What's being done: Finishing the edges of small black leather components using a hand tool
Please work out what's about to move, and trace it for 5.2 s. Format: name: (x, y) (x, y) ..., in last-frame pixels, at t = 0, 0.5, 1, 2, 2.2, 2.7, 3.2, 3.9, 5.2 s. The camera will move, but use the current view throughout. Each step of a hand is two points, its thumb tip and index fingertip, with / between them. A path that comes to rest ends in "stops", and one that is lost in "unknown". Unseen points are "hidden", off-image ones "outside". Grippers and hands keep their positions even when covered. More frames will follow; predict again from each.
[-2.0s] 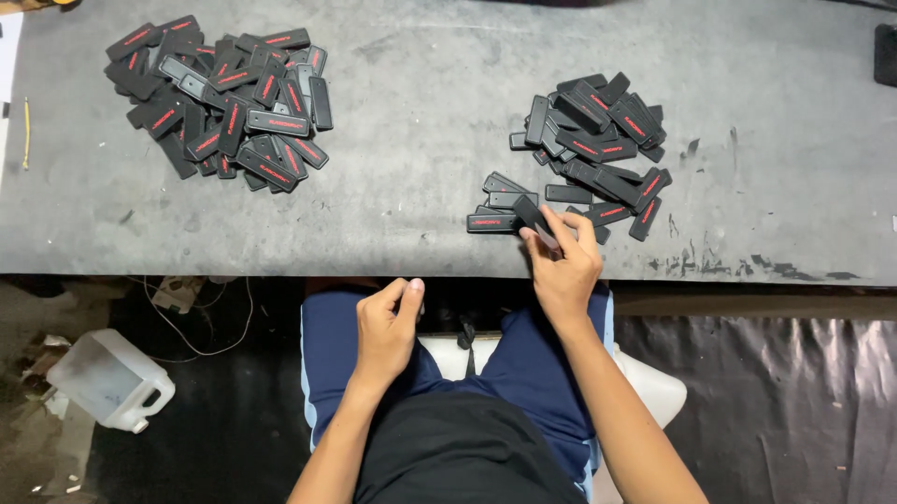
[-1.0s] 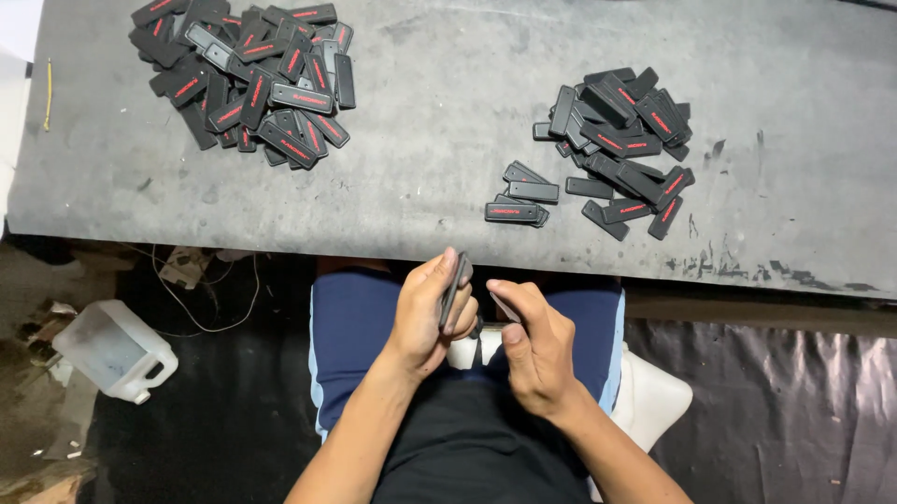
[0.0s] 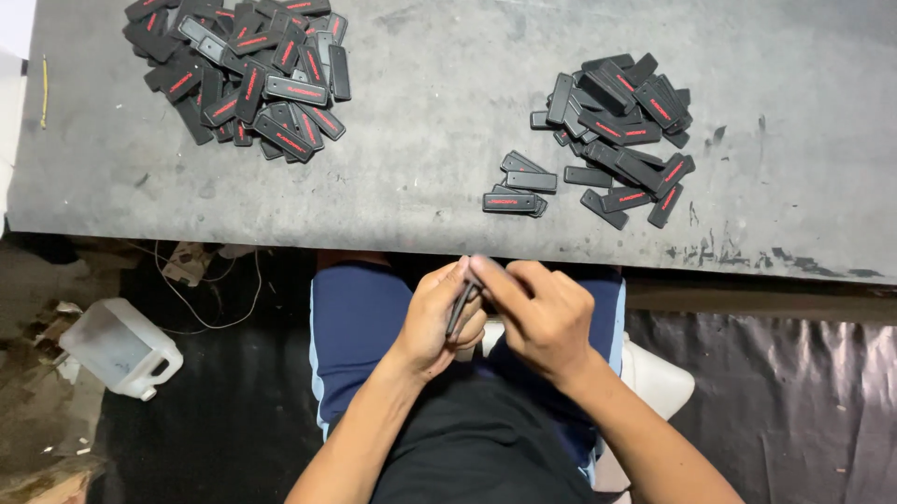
black leather tag with red lettering: (457, 308) (466, 297) (465, 292) (470, 287) (465, 305) (463, 311) (467, 293) (459, 309) (468, 303)
small strip of sandpaper: (474, 279) (463, 313) (460, 322) (462, 311) (483, 275) (479, 286) (456, 323) (484, 273) (492, 295)
left hand: (466, 257)/(474, 294) (470, 261)/(472, 298) (472, 257)/(474, 291) (470, 253)/(478, 285) (472, 254)/(475, 289) (471, 260)/(475, 291) (470, 256)/(473, 292) (466, 254)/(470, 292) (497, 298)/(498, 308)
right hand: (493, 289)/(480, 264) (494, 327)/(461, 302) (484, 337)/(452, 320) (497, 327)/(462, 306) (501, 286)/(485, 261) (505, 305)/(478, 282) (476, 330)/(449, 318) (505, 297)/(476, 274) (503, 306)/(486, 285)

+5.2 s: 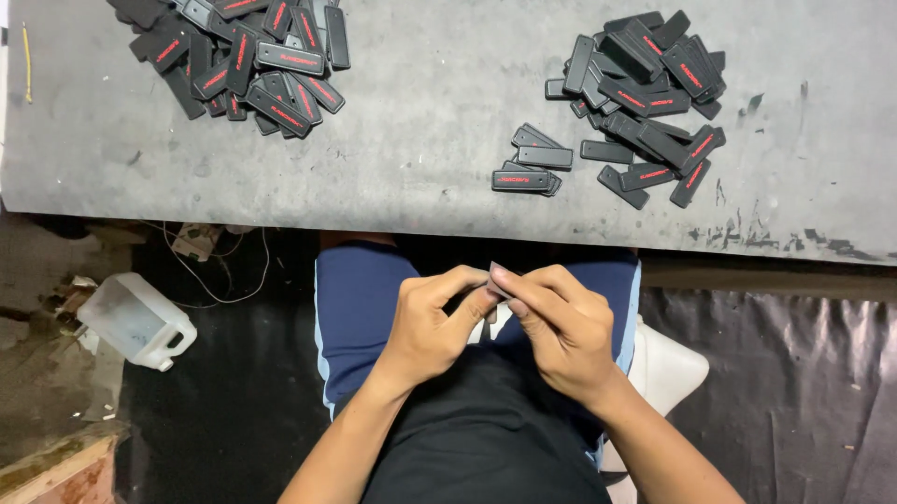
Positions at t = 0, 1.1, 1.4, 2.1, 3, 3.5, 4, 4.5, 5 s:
black leather tag with red lettering: (472, 290) (468, 299) (467, 300) (461, 308) (478, 324) (455, 288) (451, 308) (457, 323) (458, 299)
small strip of sandpaper: (498, 283) (487, 289) (485, 290) (494, 275) (543, 281) (499, 320) (474, 291) (474, 287) (443, 338)
left hand: (503, 285)/(504, 296) (487, 289)/(498, 305) (487, 289)/(495, 305) (453, 280)/(474, 312) (477, 311)/(493, 335) (425, 253)/(451, 282) (444, 255)/(470, 303) (463, 262)/(485, 303) (462, 251)/(459, 296)
right hand: (509, 295)/(492, 273) (499, 301)/(482, 279) (499, 303)/(478, 281) (508, 291)/(488, 272) (522, 296)/(521, 239) (477, 325)/(498, 278) (491, 308)/(477, 283) (491, 304)/(478, 279) (470, 356)/(436, 338)

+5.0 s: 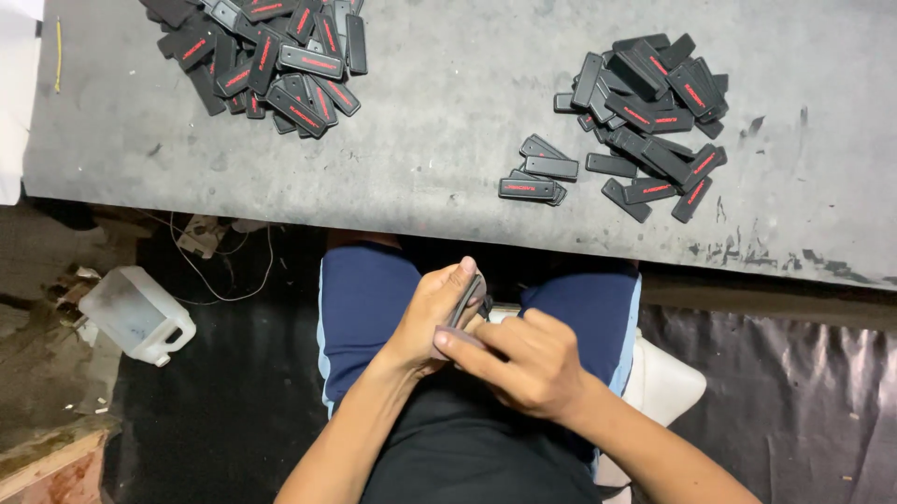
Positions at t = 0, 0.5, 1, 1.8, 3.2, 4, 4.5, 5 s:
black leather tag with red lettering: (464, 304) (465, 301) (464, 300) (459, 316) (474, 293) (470, 319) (479, 316) (478, 305)
small strip of sandpaper: (450, 339) (450, 343) (461, 313) (482, 278) (459, 326) (505, 298) (530, 283) (546, 285)
left hand: (470, 257)/(465, 300) (475, 252)/(479, 293) (468, 257)/(474, 298) (471, 257)/(477, 298) (479, 256)/(487, 297) (477, 257)/(480, 311) (473, 285)/(479, 298) (488, 311)/(494, 307)
right hand: (475, 357)/(443, 338) (466, 362)/(449, 342) (485, 334)/(463, 308) (500, 291)/(487, 265) (486, 351)/(458, 324) (534, 246)/(521, 221) (487, 320)/(526, 236) (535, 305)/(545, 244)

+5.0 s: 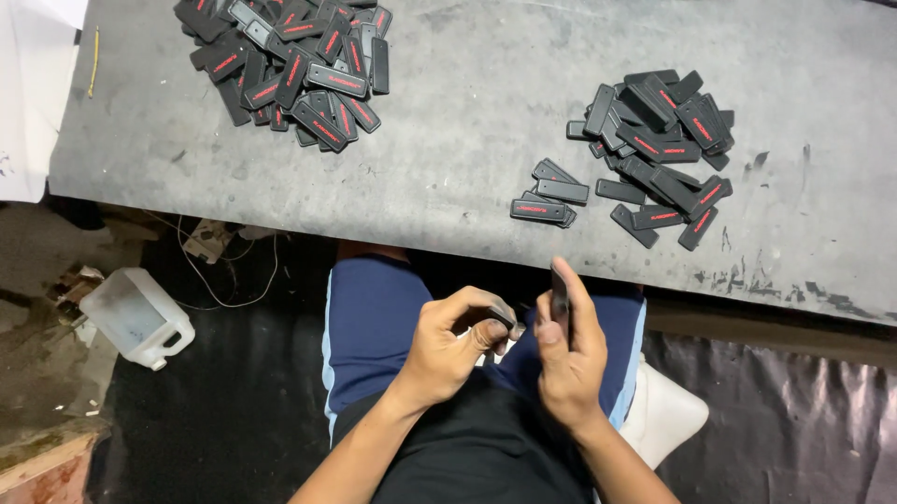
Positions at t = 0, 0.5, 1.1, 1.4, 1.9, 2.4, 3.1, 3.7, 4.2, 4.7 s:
black leather tag with red lettering: (493, 319) (485, 316) (487, 316) (489, 321) (487, 314) (470, 308) (506, 347) (494, 324) (485, 309) (478, 311)
small strip of sandpaper: (559, 302) (506, 327) (509, 324) (507, 318) (505, 320) (545, 326) (561, 292) (524, 332) (523, 312) (515, 301)
left hand: (504, 325)/(507, 322) (497, 314)/(500, 316) (498, 316)/(498, 314) (508, 322)/(512, 322) (500, 312)/(504, 315) (462, 305)/(467, 318) (517, 354)/(517, 355) (504, 327)/(503, 326) (490, 307)/(488, 308) (484, 305)/(481, 308)
right hand: (548, 322)/(559, 263) (523, 345)/(512, 319) (521, 339)/(509, 312) (524, 336)/(509, 308) (521, 336)/(508, 309) (545, 345)/(551, 296) (552, 310)/(545, 261) (532, 354)/(526, 323) (534, 332)/(528, 307) (525, 317)/(514, 292)

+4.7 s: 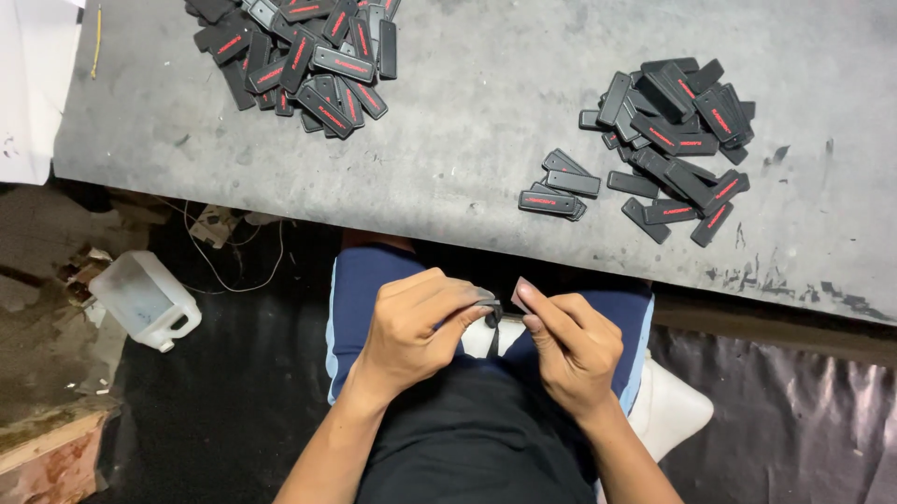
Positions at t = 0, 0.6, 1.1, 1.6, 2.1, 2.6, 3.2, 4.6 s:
black leather tag with red lettering: (484, 305) (481, 313) (477, 307) (458, 306) (457, 319) (475, 306) (472, 294) (514, 309)
small strip of sandpaper: (521, 295) (540, 300) (531, 290) (502, 292) (476, 286) (544, 242) (503, 292) (561, 287)
left hand: (490, 299)/(487, 303) (485, 308)/(486, 311) (484, 301)/(484, 310) (454, 266)/(471, 292) (468, 271)/(485, 292) (478, 272)/(491, 292) (479, 277)/(489, 284) (506, 304)/(517, 288)
right hand: (531, 312)/(521, 287) (544, 319)/(544, 274) (509, 306)/(518, 251) (512, 312)/(501, 272) (491, 306)/(482, 272) (547, 253)/(545, 215) (485, 304)/(501, 248) (529, 309)/(559, 242)

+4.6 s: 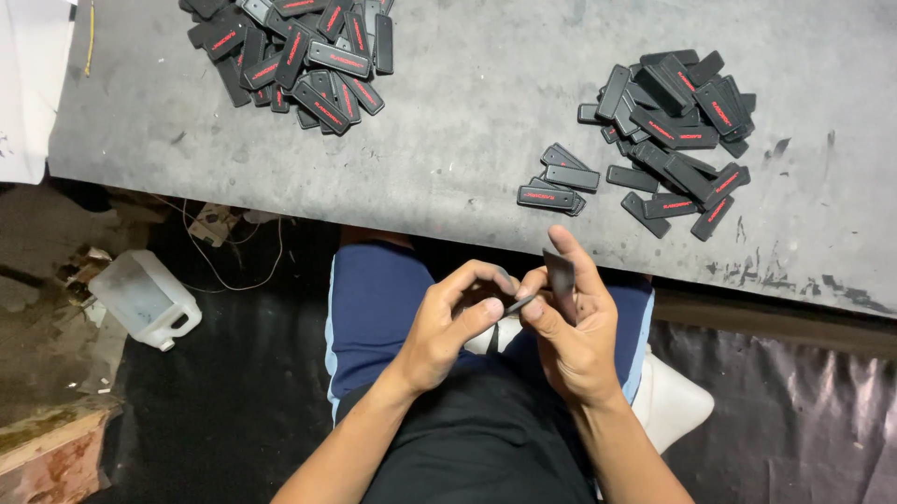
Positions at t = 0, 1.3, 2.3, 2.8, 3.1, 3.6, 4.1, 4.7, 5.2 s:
black leather tag with red lettering: (513, 305) (513, 307) (492, 320) (482, 309) (475, 315) (469, 313) (470, 313) (470, 321) (483, 313)
small strip of sandpaper: (561, 283) (551, 285) (547, 278) (530, 287) (498, 289) (484, 289) (486, 287) (494, 290) (477, 326)
left hand: (504, 301)/(516, 285) (508, 313)/(507, 309) (505, 285)/(521, 307) (491, 272)/(504, 297) (488, 271)/(507, 295) (479, 268)/(498, 284) (483, 266)/(500, 289) (485, 272)/(503, 292) (488, 278)/(501, 304)
right hand: (528, 305)/(558, 238) (519, 312)/(538, 240) (517, 297)/(543, 231) (542, 305)/(532, 266) (501, 307)/(503, 277) (496, 314)/(483, 295) (508, 308)/(492, 288) (516, 314)/(497, 288) (515, 360)/(478, 320)

